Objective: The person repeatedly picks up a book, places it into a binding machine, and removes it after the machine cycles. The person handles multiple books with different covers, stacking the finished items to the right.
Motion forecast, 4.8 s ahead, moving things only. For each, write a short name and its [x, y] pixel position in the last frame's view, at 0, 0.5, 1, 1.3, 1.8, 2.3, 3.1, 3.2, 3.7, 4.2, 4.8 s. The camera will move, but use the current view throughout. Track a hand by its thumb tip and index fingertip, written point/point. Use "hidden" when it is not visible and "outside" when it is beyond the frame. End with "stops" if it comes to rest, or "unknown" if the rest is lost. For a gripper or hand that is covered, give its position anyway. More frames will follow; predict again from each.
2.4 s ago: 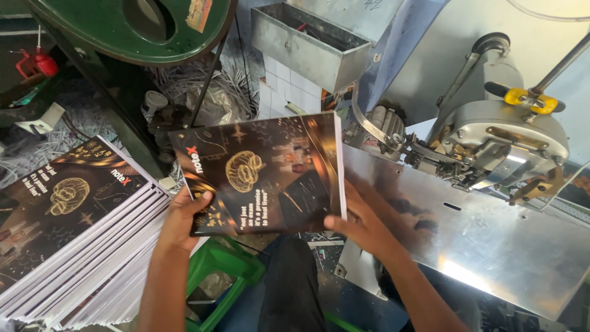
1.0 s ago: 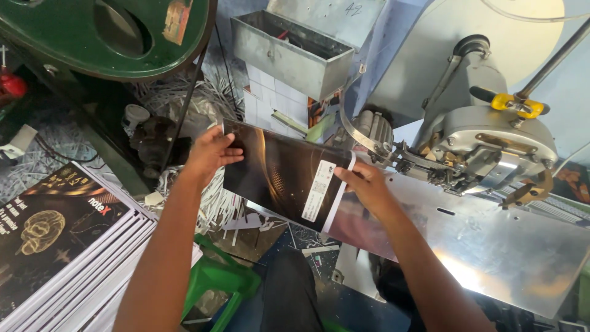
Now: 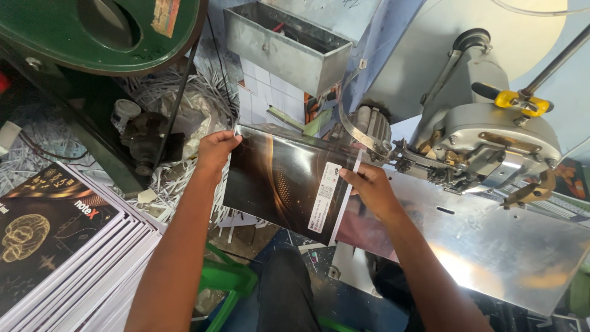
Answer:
dark noteX notebook with gold brain cover: [290, 182] [304, 190] [335, 203] [358, 211] [383, 220] [391, 222] [396, 229] [398, 230] [405, 231] [432, 239] [441, 243]
left hand: [239, 138]/[238, 134] [257, 141]/[255, 143] [289, 152]/[281, 156] [308, 160]/[301, 165] [332, 169]/[323, 170] [341, 169]/[332, 172] [345, 173]/[336, 177] [345, 173]/[336, 178] [351, 183]/[354, 168] [379, 190]/[383, 175] [387, 193]/[392, 179]
right hand: [344, 173]/[338, 170] [360, 181]/[364, 189] [399, 194]/[402, 203] [423, 199]/[427, 211] [448, 210]/[454, 220] [461, 217]/[480, 193] [469, 225]/[485, 200] [469, 225]/[484, 200] [475, 226]/[491, 201] [508, 235]/[526, 213] [518, 240]/[534, 216]

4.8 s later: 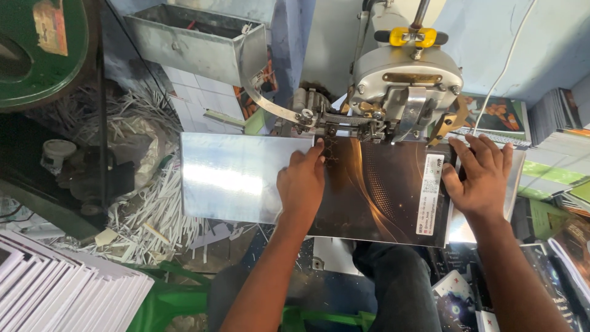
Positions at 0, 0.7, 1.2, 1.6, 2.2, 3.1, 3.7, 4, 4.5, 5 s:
dark noteX notebook with gold brain cover: [380, 191] [391, 192] [417, 194] [433, 196] [439, 196] [445, 200] [545, 206] outside outside outside
left hand: [320, 159]/[322, 143] [333, 170]/[333, 143] [354, 171]/[357, 151] [367, 174]/[369, 155] [372, 176]/[374, 156] [377, 187]/[379, 163] [509, 188]/[481, 214] [563, 194]/[565, 213] [585, 226]/[581, 234] [549, 244]/[545, 250]
right hand: [444, 168]/[453, 143] [439, 164]/[448, 142] [405, 160]/[411, 138] [419, 162]/[425, 141] [424, 164]/[438, 152] [453, 185]/[451, 134] [545, 203]/[548, 175] outside outside outside

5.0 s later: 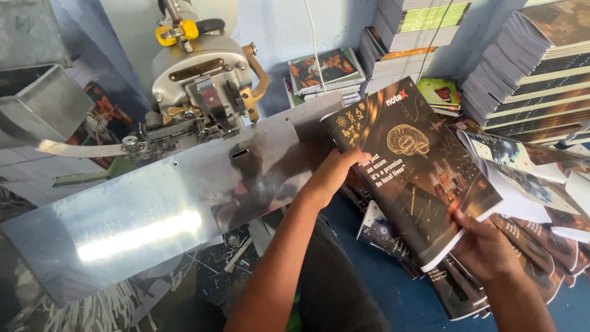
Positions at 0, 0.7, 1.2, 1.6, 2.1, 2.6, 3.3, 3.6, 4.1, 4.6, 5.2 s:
dark noteX notebook with gold brain cover: [412, 171] [526, 167] [515, 161] [493, 175] [496, 179] [496, 179] [496, 179] [496, 179] hidden hidden hidden
left hand: [366, 155]/[371, 160] [341, 154]/[348, 153] [308, 155]/[312, 153] [304, 157]/[310, 153] [296, 161]/[301, 152] [222, 194]/[222, 181] [173, 224]/[158, 203] [161, 237]/[157, 210] [102, 261]/[86, 243] outside outside
right hand: [462, 214]/[455, 208] [528, 193]/[527, 190] [497, 181]/[486, 192] [475, 181]/[465, 194] [468, 136]/[459, 143] [361, 132]/[361, 120] [214, 189]/[199, 175] [172, 189]/[143, 173] [130, 192]/[123, 165] [124, 196]/[109, 171] [123, 196]/[115, 174]

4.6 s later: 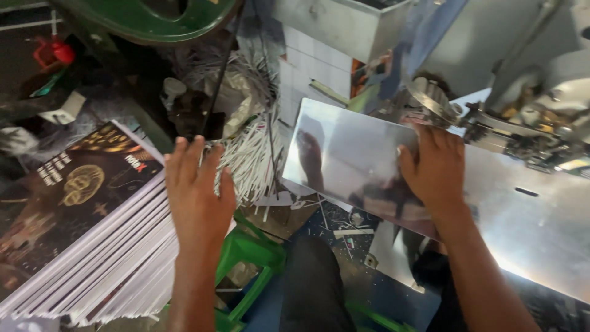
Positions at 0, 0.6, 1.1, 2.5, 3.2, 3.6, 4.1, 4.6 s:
dark noteX notebook with gold brain cover: [72, 198] [72, 198] [72, 198] [147, 188] [295, 121] [336, 161] [349, 179] [363, 181]
left hand: [225, 170]/[218, 148] [169, 190]/[148, 169] [125, 233]/[110, 239] [178, 209]/[158, 195] [265, 170]/[262, 147] [275, 172]/[282, 154] [305, 157]/[312, 139] [321, 159]/[325, 151]
right hand: [402, 149]/[413, 122] [399, 148]/[412, 127] [399, 147]/[412, 127] [399, 147]/[413, 123] [398, 174]/[414, 137] [395, 192]/[405, 151] [397, 206]/[390, 195] [410, 206]/[405, 191]

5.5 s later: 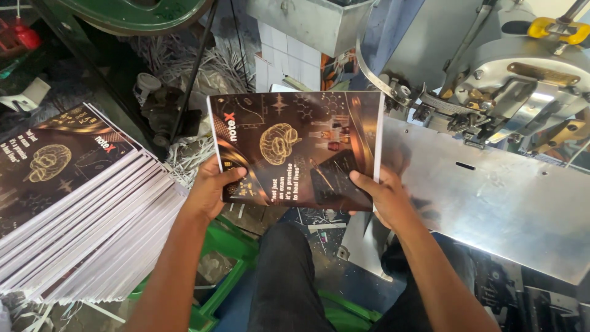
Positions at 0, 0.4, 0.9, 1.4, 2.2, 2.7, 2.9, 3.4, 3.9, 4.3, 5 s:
dark noteX notebook with gold brain cover: [297, 150] [274, 130] [268, 126] [274, 108] [312, 142] [328, 150] [338, 153] [362, 162] [385, 170] [410, 180] [421, 180]
left hand: [244, 171]/[242, 158] [222, 163]/[220, 148] [198, 132]/[206, 121] [180, 89]/[198, 87] [268, 102]/[268, 95] [285, 109]/[274, 109] [294, 111]/[282, 115] [315, 120]/[300, 120] [341, 129]/[339, 101] [362, 137]/[360, 108] [375, 140]/[373, 112]
right hand: [356, 174]/[351, 162] [346, 188]/[352, 143] [336, 182]/[327, 168] [333, 137]/[329, 121] [367, 129]/[365, 128] [384, 141]/[386, 152] [397, 144]/[398, 155] [423, 153]/[424, 161] [453, 162]/[453, 169] [479, 170]/[479, 175] [488, 180]/[512, 154]

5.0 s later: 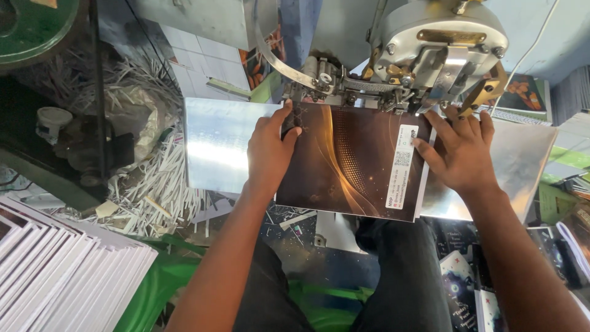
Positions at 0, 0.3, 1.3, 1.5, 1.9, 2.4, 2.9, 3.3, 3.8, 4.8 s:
dark noteX notebook with gold brain cover: [353, 161] [356, 163] [392, 167] [398, 168] [401, 168] [421, 171] [448, 174] [457, 174] [462, 174] [502, 183]
left hand: [298, 130]/[288, 102] [299, 133]/[289, 104] [335, 140]/[327, 113] [341, 140]/[333, 114] [342, 141]/[335, 114] [366, 144]/[359, 116] [379, 150]/[379, 121] [389, 151]/[389, 126] [392, 151]/[392, 126] [455, 192]/[444, 165]
right hand: [415, 145]/[430, 113] [419, 148]/[432, 115] [459, 151]/[477, 123] [466, 151]/[481, 123] [467, 151]/[485, 126] [443, 145]/[459, 114] [434, 144]/[441, 115] [442, 145]/[450, 118] [446, 146]/[453, 119] [515, 162]/[526, 110]

